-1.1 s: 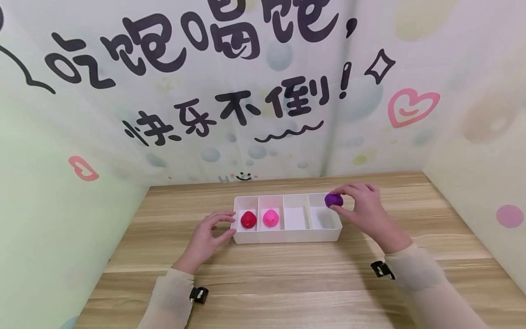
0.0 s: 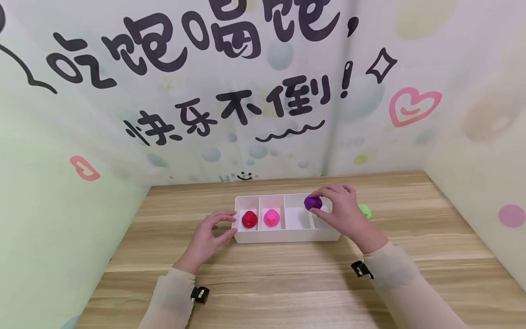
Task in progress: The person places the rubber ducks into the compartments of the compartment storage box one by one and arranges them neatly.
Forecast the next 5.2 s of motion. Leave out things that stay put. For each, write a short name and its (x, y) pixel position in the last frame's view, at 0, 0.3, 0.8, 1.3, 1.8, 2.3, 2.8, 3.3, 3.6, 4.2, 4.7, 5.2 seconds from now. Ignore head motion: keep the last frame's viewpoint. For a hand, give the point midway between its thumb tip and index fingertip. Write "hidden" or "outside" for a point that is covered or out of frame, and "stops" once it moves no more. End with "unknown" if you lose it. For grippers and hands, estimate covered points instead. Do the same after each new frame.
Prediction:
purple rubber duck: (313, 203) (308, 205) (302, 207) (298, 210) (296, 215) stops
right hand: (310, 204) (304, 206) (299, 208) (295, 212) (294, 216) (295, 217) (294, 218) (292, 215) (296, 211) (320, 199) (341, 199) (354, 207)

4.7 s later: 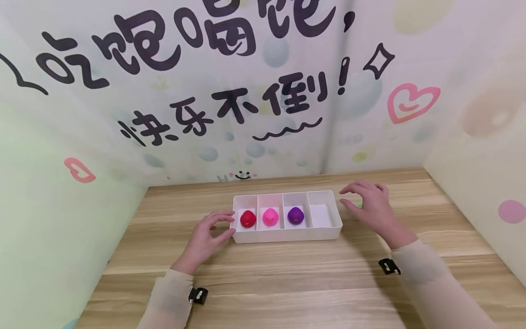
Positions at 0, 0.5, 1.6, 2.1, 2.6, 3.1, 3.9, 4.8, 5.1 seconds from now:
green rubber duck: (361, 211) (361, 211) (361, 211) (361, 211) (359, 208) (356, 202) (347, 195) (325, 199) (322, 203)
right hand: (340, 197) (353, 205) (361, 212) (360, 211) (359, 206) (356, 200) (347, 195) (326, 199) (322, 203)

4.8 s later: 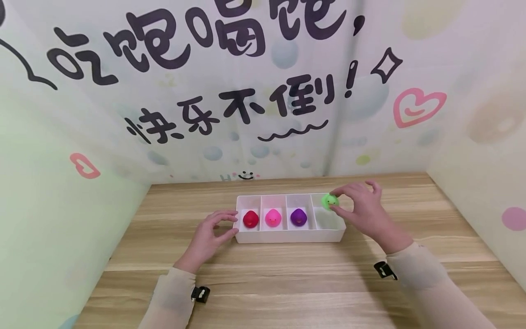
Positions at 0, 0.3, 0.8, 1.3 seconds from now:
green rubber duck: (330, 201) (327, 205) (325, 212) (325, 217)
right hand: (331, 201) (327, 205) (324, 211) (324, 216)

